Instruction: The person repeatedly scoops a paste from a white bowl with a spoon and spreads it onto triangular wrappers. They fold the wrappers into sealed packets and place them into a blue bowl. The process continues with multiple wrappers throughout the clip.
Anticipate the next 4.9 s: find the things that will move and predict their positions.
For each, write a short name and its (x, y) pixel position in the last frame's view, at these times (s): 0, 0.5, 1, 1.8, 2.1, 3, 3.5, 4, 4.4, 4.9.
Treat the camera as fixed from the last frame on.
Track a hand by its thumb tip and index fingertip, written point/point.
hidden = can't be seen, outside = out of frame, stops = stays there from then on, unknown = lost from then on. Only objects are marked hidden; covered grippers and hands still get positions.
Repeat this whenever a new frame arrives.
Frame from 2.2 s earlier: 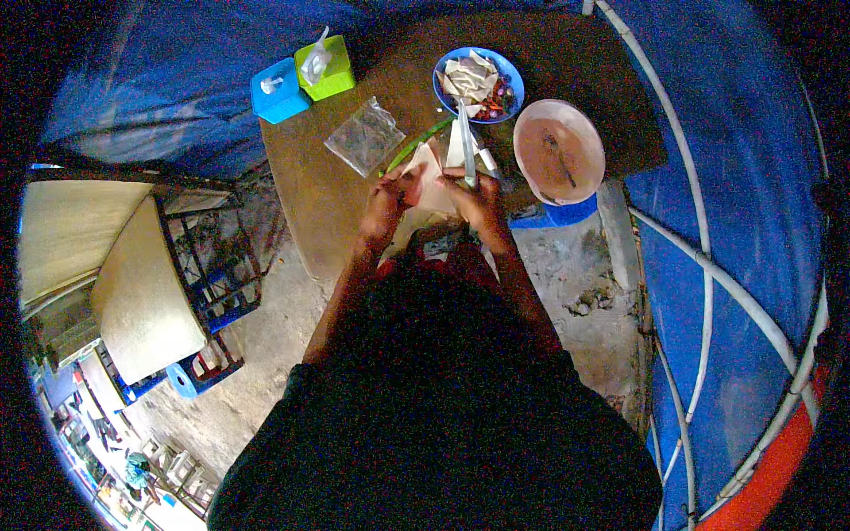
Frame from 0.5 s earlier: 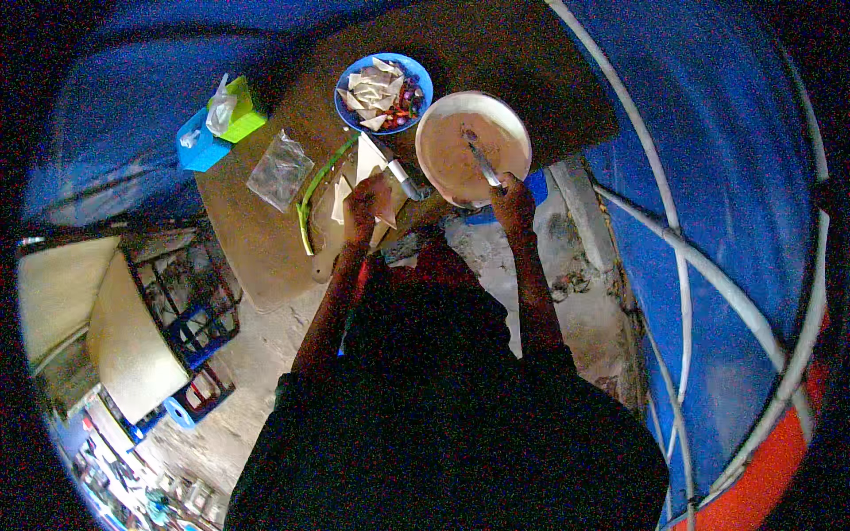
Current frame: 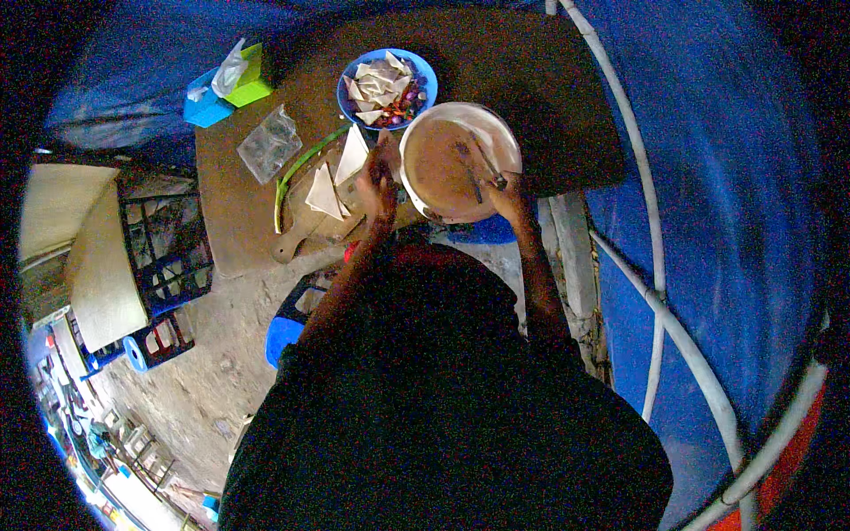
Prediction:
small knife with teal handle: (487, 163) (464, 164) (481, 160) (478, 183) (492, 181) (473, 181) (483, 171) (484, 180) (493, 170) (478, 171)
metal spoon: (466, 162) (461, 152) (451, 145) (453, 158) (460, 166) (463, 158) stops
left hand: (383, 175)/(378, 140) (328, 189)/(316, 174) (462, 192)/(468, 181) (437, 184)/(441, 188) (431, 195)/(443, 187) (436, 178)/(446, 184) (435, 174)/(440, 178) (438, 189)/(436, 188) (433, 188)/(434, 191) (431, 177)/(436, 169)
right hand: (486, 181)/(493, 182) (471, 182)/(477, 180) (473, 196)/(468, 197) (497, 210)/(493, 197) (507, 204)/(502, 188) (490, 204)/(484, 188) (497, 197)/(492, 183) (496, 202)/(491, 188) (505, 199)/(502, 184) (492, 201)/(488, 187)

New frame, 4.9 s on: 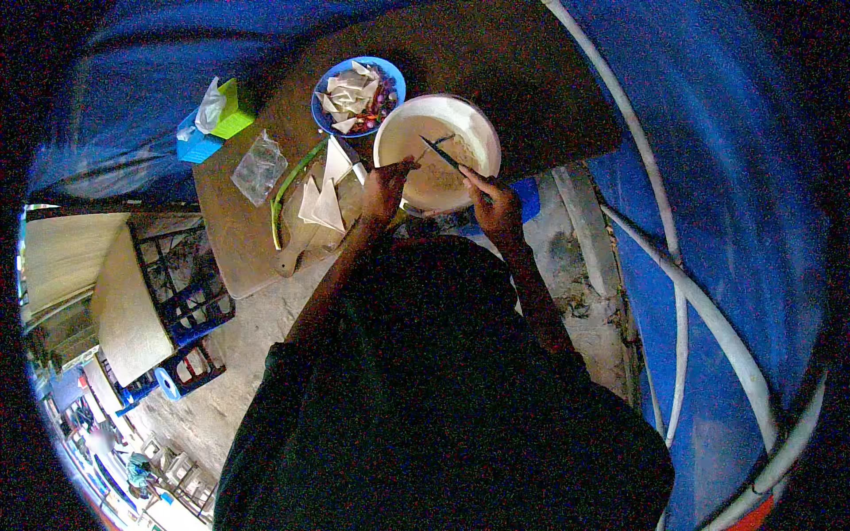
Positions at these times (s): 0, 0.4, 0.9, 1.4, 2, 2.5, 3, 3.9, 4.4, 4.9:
small knife with teal handle: (446, 157) (457, 159) (481, 157) (477, 147) (420, 170) (439, 195) (439, 195) (436, 192) (408, 142) (371, 126)
metal spoon: (432, 146) (429, 147) (421, 138) (420, 138) (406, 124) (433, 120) (486, 109) (482, 129) (463, 139) (453, 152)
left hand: (408, 172)/(414, 164) (404, 171)/(411, 169) (404, 154)/(401, 153) (401, 150)/(398, 146) (385, 158)/(396, 149) (410, 158)/(420, 147) (442, 149)/(450, 146) (434, 170)/(417, 162) (403, 169)/(395, 165) (390, 158)/(372, 149)
right hand: (471, 185)/(465, 171) (473, 182)/(466, 169) (492, 172)/(494, 169) (492, 159)/(493, 154) (425, 181)/(431, 175) (428, 142)/(421, 138) (472, 119)/(466, 121) (493, 145)/(495, 144) (469, 150)/(468, 139) (465, 164)/(461, 154)

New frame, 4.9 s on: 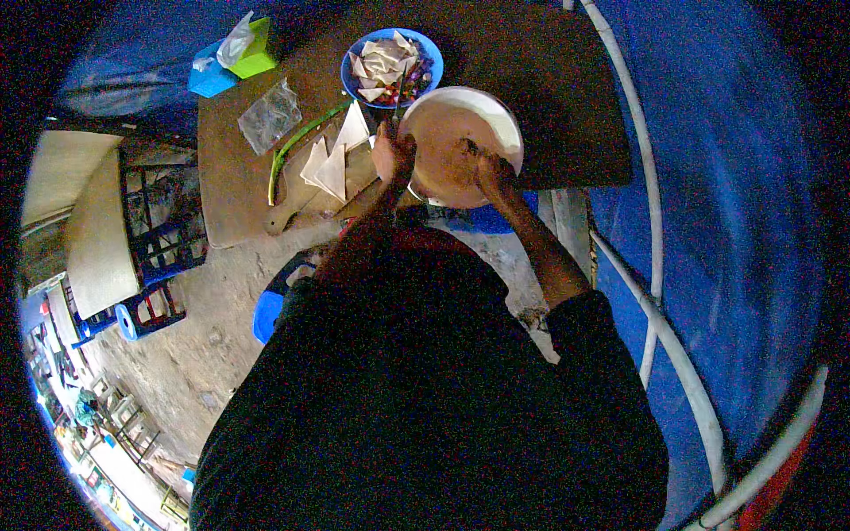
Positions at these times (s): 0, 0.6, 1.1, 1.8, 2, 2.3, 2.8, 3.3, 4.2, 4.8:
small knife with teal handle: (398, 101) (405, 103) (412, 101) (412, 99) (409, 98) (410, 101) (407, 105) (415, 104) (417, 105) (425, 96)
metal spoon: (470, 147) (487, 146) (447, 172) (492, 137) (472, 174) (501, 153) (476, 188) (471, 150) (470, 175) (486, 153)
right hand: (479, 162)/(477, 151) (488, 154)/(490, 154) (461, 184)/(458, 175) (492, 167)/(490, 162) (481, 188)/(472, 174) (497, 168)/(487, 156) (476, 187)/(469, 181) (463, 162)/(467, 165) (485, 183)/(485, 184) (487, 160)/(489, 159)

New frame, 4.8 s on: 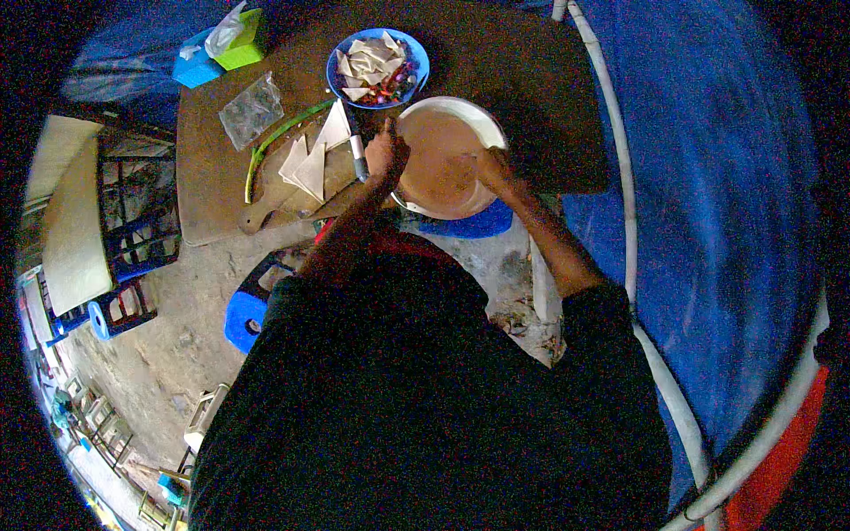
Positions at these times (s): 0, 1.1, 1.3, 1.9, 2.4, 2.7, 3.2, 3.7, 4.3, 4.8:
small knife with teal handle: (410, 98) (449, 145) (458, 175) (434, 171) (406, 134) (409, 135) (411, 136) (439, 143) (459, 157) (442, 169)
metal spoon: (467, 158) (464, 178) (462, 181) (475, 197) (460, 171) (434, 151) (443, 143) hidden hidden (461, 179)
left hand: (400, 142)/(389, 119) (420, 167)/(421, 161) (425, 191)/(428, 183) (407, 190)/(407, 184) (384, 157)/(385, 158) (386, 156)/(392, 161) (384, 165)/(393, 155) (422, 163)/(423, 157) (320, 171)/(304, 158) (314, 176)/(283, 162)
right hand: (468, 165)/(470, 164) (470, 187)/(467, 190) (470, 188)/(461, 194) (482, 207)/(475, 214) (463, 172)/(463, 169) (435, 162)/(430, 156) (437, 149)/(432, 153) (442, 154)/(438, 166) (464, 177)/(457, 183) (448, 190)/(449, 202)

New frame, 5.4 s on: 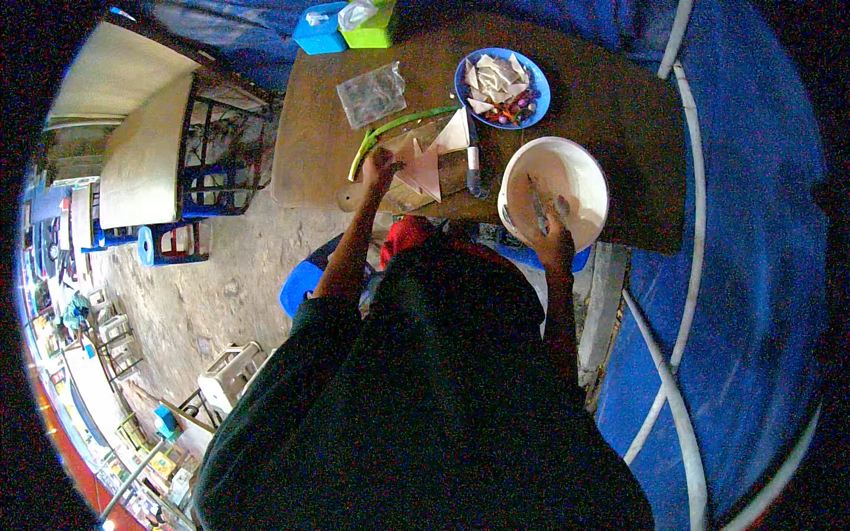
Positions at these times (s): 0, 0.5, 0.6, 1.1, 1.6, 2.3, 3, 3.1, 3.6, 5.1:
stack of triangular wrappers: (409, 165) (367, 154) (366, 151) (355, 151) (367, 152) (378, 167) (358, 160) (352, 155) (372, 144) (409, 163)
triangular wrapper: (425, 174) (425, 174) (428, 172) (438, 166) (397, 153) hidden hidden hidden hidden hidden
left hand: (401, 160)/(393, 156) (369, 164)/(372, 154) (365, 165)/(368, 158) (349, 155)/(356, 153) (352, 146)/(369, 144) (386, 160)/(397, 154) (354, 161)/(365, 160) (347, 155)/(357, 156) (359, 147)/(373, 143) (401, 163)/(401, 142)
right hand: (536, 224)/(548, 205) (464, 182)/(474, 168) (434, 174)/(446, 161) (432, 171)/(446, 160) (406, 150)/(409, 150) (404, 157)/(413, 135) (428, 178)/(443, 166) (426, 178)/(442, 169) (385, 149)/(388, 153) (423, 166)/(433, 156)

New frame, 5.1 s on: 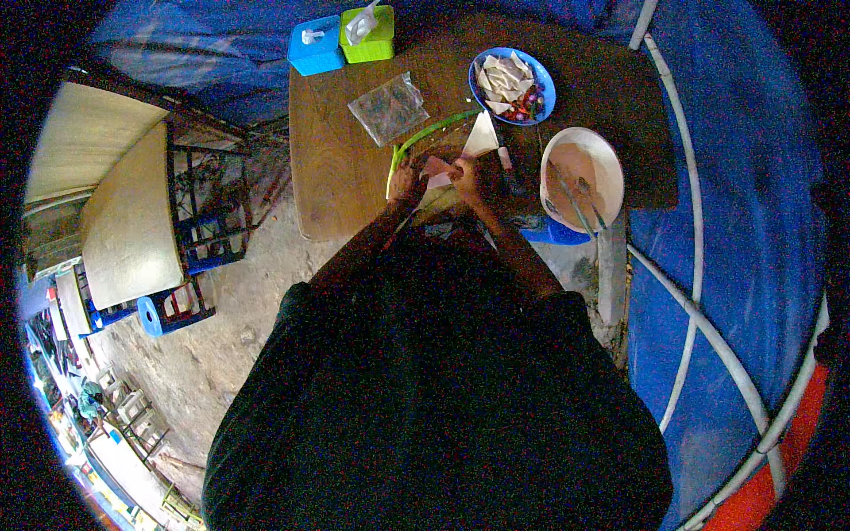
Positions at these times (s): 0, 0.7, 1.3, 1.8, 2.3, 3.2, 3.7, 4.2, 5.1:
small knife with teal handle: (575, 206) (575, 206) (563, 186) (493, 173) (445, 171) (436, 166) (439, 170) stops
left hand: (428, 172)/(424, 152) (420, 191)/(412, 166) (423, 188)/(413, 165) (428, 183)/(425, 162) (426, 185)/(431, 163) (428, 189)/(430, 168) (428, 182)/(429, 160) (426, 179)/(428, 160) (433, 172)/(431, 152)
right hand: (445, 171)/(452, 160) (440, 179)/(441, 160) (559, 200)/(572, 193) (490, 190)/(498, 172) (455, 188)/(448, 170) (441, 172)/(436, 160) (442, 169)/(435, 162) (438, 184)/(444, 170) (439, 198)/(447, 172)

